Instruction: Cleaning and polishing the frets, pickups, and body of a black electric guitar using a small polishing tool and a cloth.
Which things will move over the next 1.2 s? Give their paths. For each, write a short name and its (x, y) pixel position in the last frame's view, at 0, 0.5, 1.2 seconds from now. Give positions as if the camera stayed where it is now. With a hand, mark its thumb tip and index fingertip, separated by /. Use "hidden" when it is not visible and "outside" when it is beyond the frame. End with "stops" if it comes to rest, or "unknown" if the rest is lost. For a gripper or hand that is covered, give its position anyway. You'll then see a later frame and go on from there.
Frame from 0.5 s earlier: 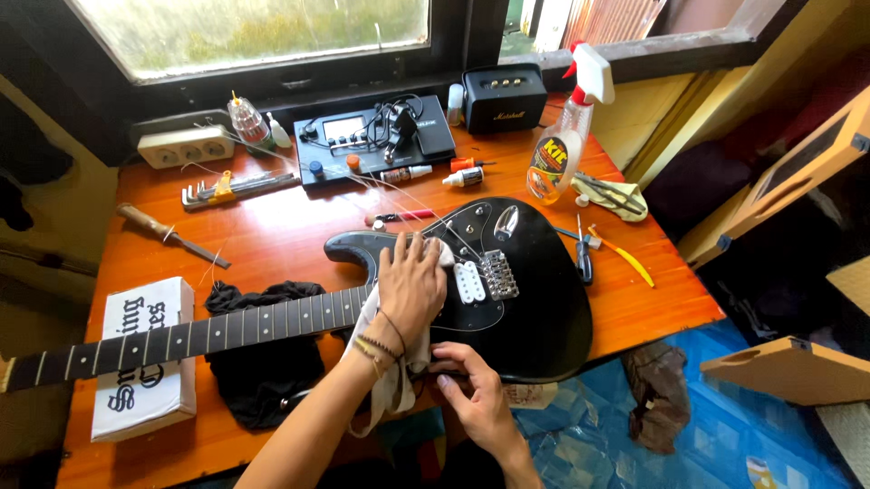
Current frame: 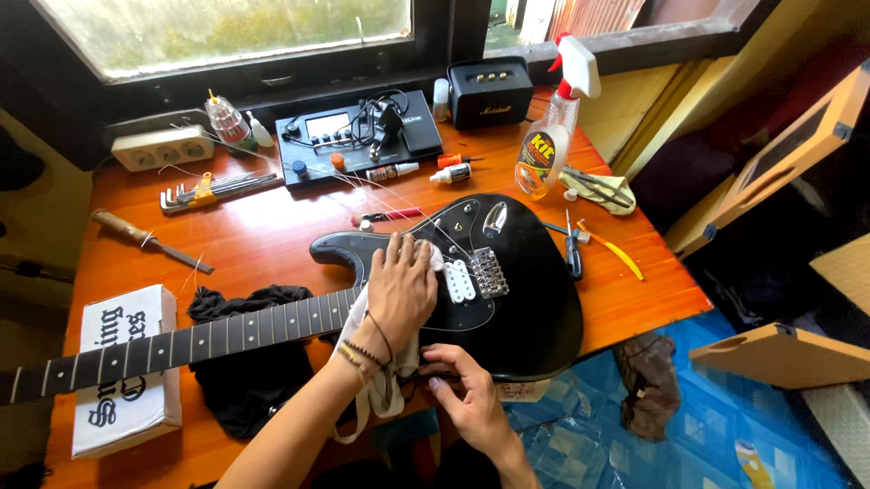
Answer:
left hand: (434, 270)/(425, 240) (434, 257)/(422, 229) (431, 276)/(436, 269)

